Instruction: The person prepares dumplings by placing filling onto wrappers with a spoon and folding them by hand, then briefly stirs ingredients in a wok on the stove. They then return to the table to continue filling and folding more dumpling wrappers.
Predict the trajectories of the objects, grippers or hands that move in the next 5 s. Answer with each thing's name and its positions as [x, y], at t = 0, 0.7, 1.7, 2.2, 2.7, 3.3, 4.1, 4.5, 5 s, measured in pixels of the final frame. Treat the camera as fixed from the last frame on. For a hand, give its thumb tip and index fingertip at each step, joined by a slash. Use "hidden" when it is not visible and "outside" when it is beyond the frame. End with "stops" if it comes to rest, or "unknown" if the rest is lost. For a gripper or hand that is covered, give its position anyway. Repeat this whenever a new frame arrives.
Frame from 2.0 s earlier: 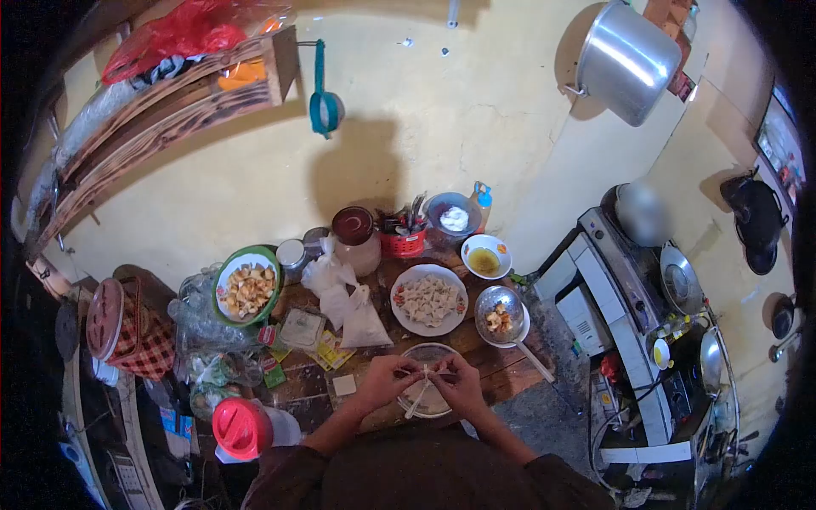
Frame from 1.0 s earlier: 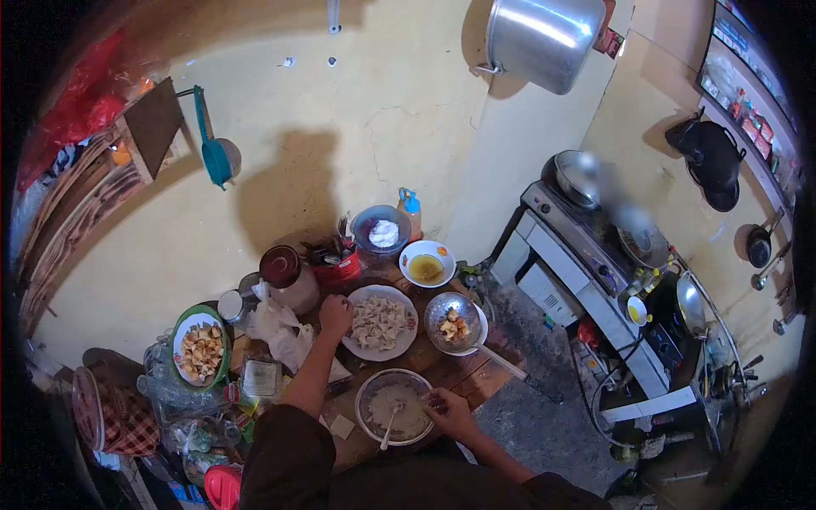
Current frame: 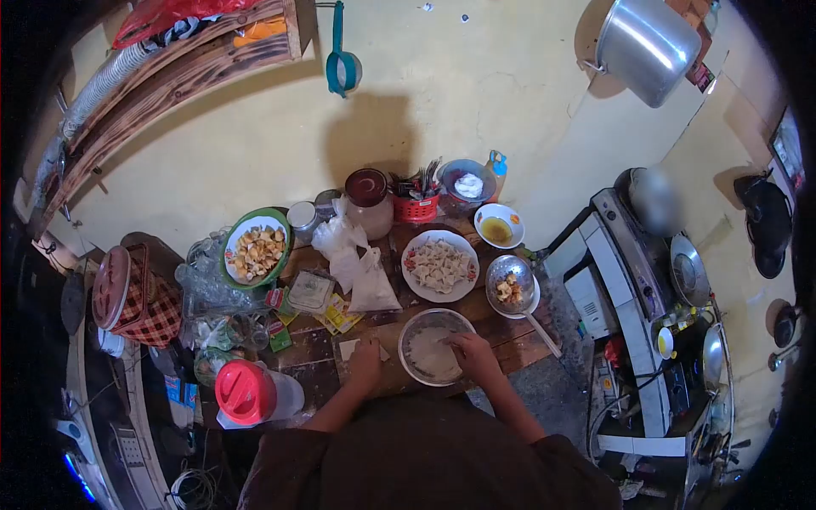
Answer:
metal spoon: [447, 340] [463, 337] [438, 363] [432, 361] [452, 345] [475, 338] [471, 345] [468, 347] [474, 344]
square dumpling wrapper: [381, 352] [378, 330] [400, 348] [401, 348] [388, 340] [432, 349] [441, 360] [440, 359] [421, 345]
left hand: [380, 362]/[375, 346] [377, 328]/[377, 326] [397, 347]/[401, 348] [397, 347]/[401, 347] [383, 335]/[388, 337] [423, 349]/[431, 332] [426, 358]/[439, 343] [425, 357]/[438, 345] [409, 345]/[418, 326]
right hand: [454, 348]/[449, 343] [477, 345]/[480, 340] [453, 353]/[455, 356] [434, 356]/[437, 355] [476, 341]/[482, 338] [502, 332]/[505, 327] [500, 343]/[508, 342] [490, 345]/[488, 342] [495, 343]/[498, 339]

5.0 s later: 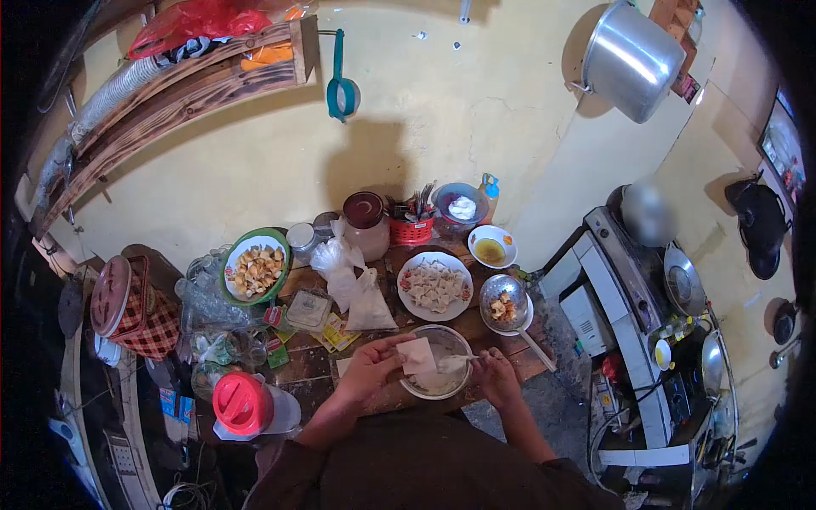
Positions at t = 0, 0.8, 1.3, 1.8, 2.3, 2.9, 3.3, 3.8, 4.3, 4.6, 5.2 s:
metal spoon: [468, 358] [458, 348] [415, 383] stops
square dumpling wrapper: [416, 356] [402, 347] [402, 356] [423, 368] [431, 367] [435, 366] [436, 363] [432, 357] [418, 316] [426, 297] hidden
left hand: [404, 357]/[413, 339] [392, 349]/[397, 333] [390, 350]/[396, 336] [407, 364]/[411, 342] [414, 374]/[418, 367] [428, 376]/[423, 366] [431, 371]/[424, 356] [429, 361]/[422, 346] [422, 319]/[416, 312] [428, 304]/[426, 296] [377, 361]/[372, 346]
right hand: [489, 356]/[491, 353] [475, 348]/[477, 343] [421, 393]/[416, 373] [439, 375]/[440, 371] [446, 378]/[448, 370] [443, 374]/[453, 364] [442, 369]/[452, 357] [437, 362]/[446, 352] [443, 365]/[454, 345] [452, 375]/[461, 358] [431, 382]/[422, 374]

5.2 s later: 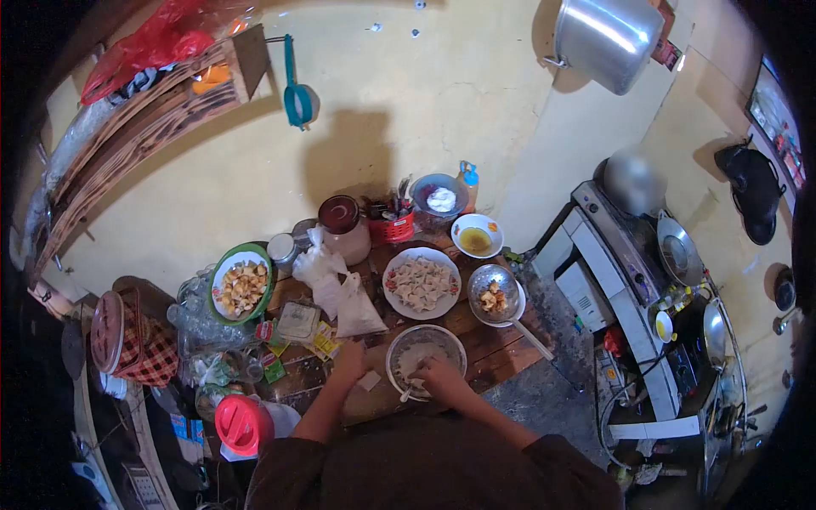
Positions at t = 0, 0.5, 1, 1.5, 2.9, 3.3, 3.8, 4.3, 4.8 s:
metal spoon: [409, 389] [435, 353] [451, 348] [421, 369] [428, 367] [445, 349] [445, 356] [445, 362] [444, 354]
square dumpling wrapper: [370, 380] [370, 380] [372, 378] [369, 364] [379, 364] [388, 362] [407, 374] [406, 381] [383, 365]
left hand: [371, 366]/[364, 351] [365, 374]/[364, 369] [367, 374]/[365, 365] [372, 361]/[366, 361] [380, 355]/[385, 356] [382, 358]/[387, 354] [396, 369]/[405, 362] [396, 373]/[405, 365] [374, 359]/[381, 349]
right hand: [425, 384]/[415, 377] [440, 359]/[435, 354] [458, 354]/[457, 350] [423, 371]/[423, 367] [442, 362]/[444, 364] [475, 350]/[475, 351] [470, 353]/[471, 356] [464, 355]/[461, 358] [454, 354]/[456, 352]

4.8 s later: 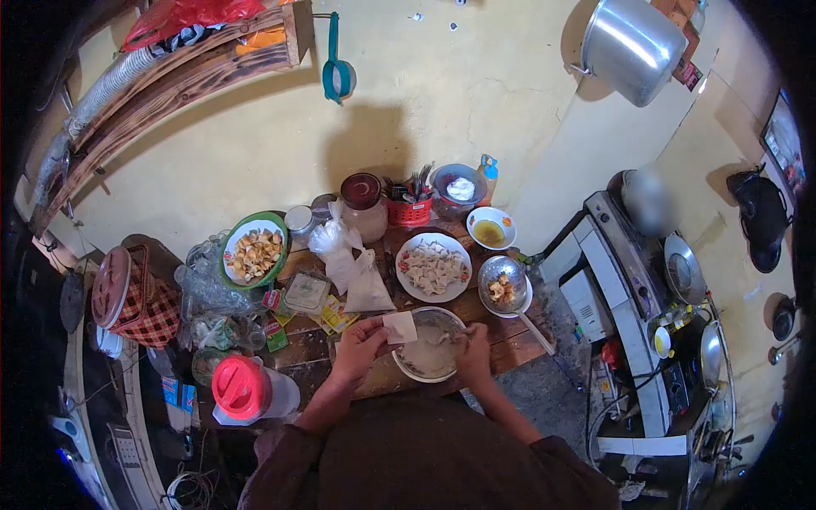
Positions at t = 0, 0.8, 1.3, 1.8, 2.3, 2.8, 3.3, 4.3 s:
metal spoon: [451, 335] [418, 366] stops
square dumpling wrapper: [399, 328] [417, 353] [423, 348] [430, 351] [429, 347] [424, 338] [460, 248] hidden
left hand: [385, 328]/[392, 319] [406, 344]/[413, 335] [405, 355]/[408, 346] [418, 363]/[418, 354] [419, 355]/[409, 344] [419, 343]/[412, 327] [403, 338]/[396, 329] [426, 356]/[422, 350]
right hand: [462, 335]/[463, 334] [435, 359]/[432, 353] [440, 358]/[440, 349] [437, 365]/[441, 357] [435, 353]/[446, 344] [427, 342]/[436, 333] [457, 255]/[461, 248] [473, 327]/[474, 326]

